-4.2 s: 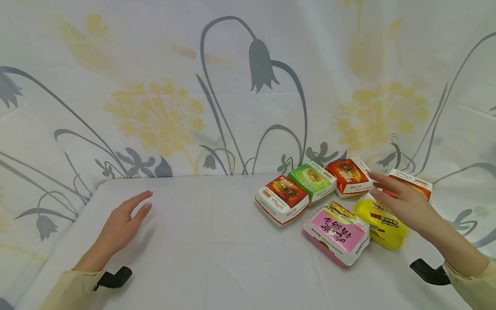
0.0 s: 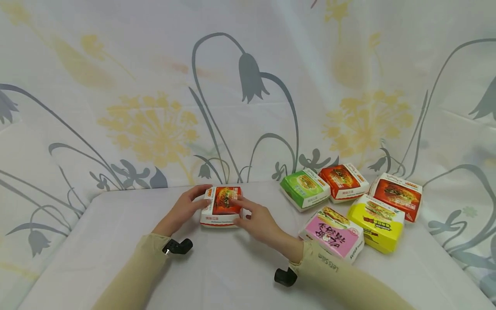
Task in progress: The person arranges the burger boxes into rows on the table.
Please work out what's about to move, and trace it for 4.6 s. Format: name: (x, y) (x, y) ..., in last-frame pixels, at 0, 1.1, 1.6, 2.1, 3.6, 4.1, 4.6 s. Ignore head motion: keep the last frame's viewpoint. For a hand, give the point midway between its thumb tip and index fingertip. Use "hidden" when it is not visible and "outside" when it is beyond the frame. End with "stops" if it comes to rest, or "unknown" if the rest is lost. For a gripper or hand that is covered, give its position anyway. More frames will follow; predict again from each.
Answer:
left hand: (214, 193) (211, 192) (208, 196) (206, 198) (206, 202) stops

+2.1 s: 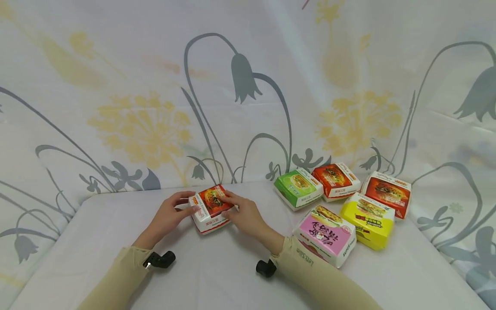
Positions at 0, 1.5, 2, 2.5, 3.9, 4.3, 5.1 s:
right hand: (223, 204) (226, 203) (222, 205) (221, 205) (223, 203) (226, 197) (272, 189)

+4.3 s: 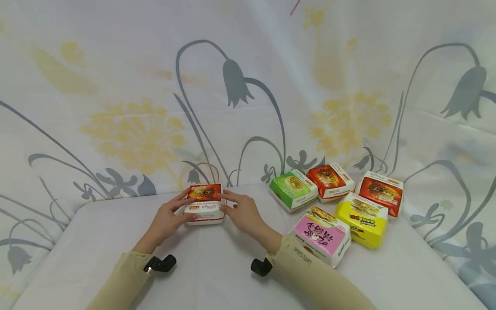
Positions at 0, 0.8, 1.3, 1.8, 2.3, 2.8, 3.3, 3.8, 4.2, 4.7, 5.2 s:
pink burger box: (320, 237) (320, 237) (320, 237) (319, 238) (316, 239) (300, 246) (277, 253) (254, 254) (241, 253) (231, 253) (223, 253)
left hand: (199, 206) (198, 207) (199, 206) (197, 206) (198, 206) (198, 206) (199, 205) (198, 205) (198, 205) (192, 205) (192, 227)
right hand: (222, 200) (266, 191) (309, 203) (311, 213) (309, 216) (295, 223) (273, 230) (252, 232) (240, 231) (231, 231) (223, 232)

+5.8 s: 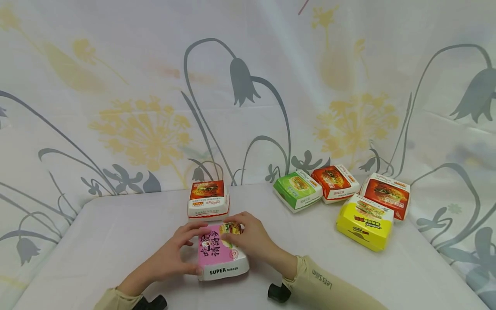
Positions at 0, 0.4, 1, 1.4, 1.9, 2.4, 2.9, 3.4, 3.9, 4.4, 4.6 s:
pink burger box: (222, 251) (220, 249) (217, 250) (216, 252) (217, 249) (215, 247) (214, 244) (211, 246) (208, 244) stops
left hand: (211, 246) (210, 246) (204, 245) (199, 243) (199, 238) (202, 236) (208, 234) (208, 233) stops
right hand: (224, 227) (226, 228) (228, 233) (228, 237) (228, 236) (227, 235) (226, 235) (225, 240) (227, 232) stops

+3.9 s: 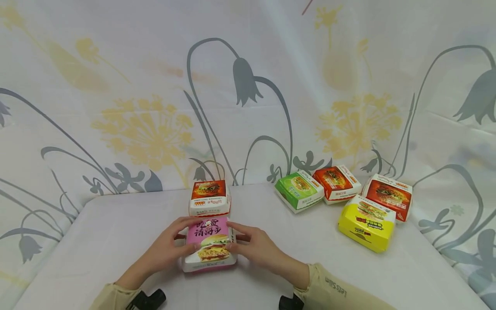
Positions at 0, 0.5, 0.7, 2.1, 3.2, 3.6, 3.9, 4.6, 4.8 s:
green and white burger box: (299, 190) (299, 190) (299, 190) (299, 190) (298, 190) (294, 190) (291, 190) (278, 193) (273, 194)
left hand: (206, 231) (205, 230) (206, 231) (206, 232) (206, 231) (206, 232) (206, 231) (201, 226) (199, 213)
right hand: (228, 232) (226, 233) (225, 233) (274, 198) (311, 184) (308, 187) (305, 186) (292, 189) (287, 190)

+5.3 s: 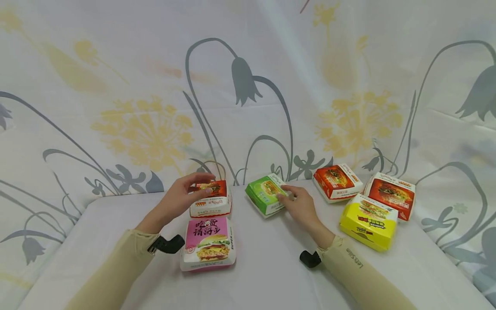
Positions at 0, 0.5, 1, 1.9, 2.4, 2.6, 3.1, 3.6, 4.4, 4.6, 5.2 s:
left hand: (216, 185) (235, 177) (248, 180) (251, 186) (252, 193) stops

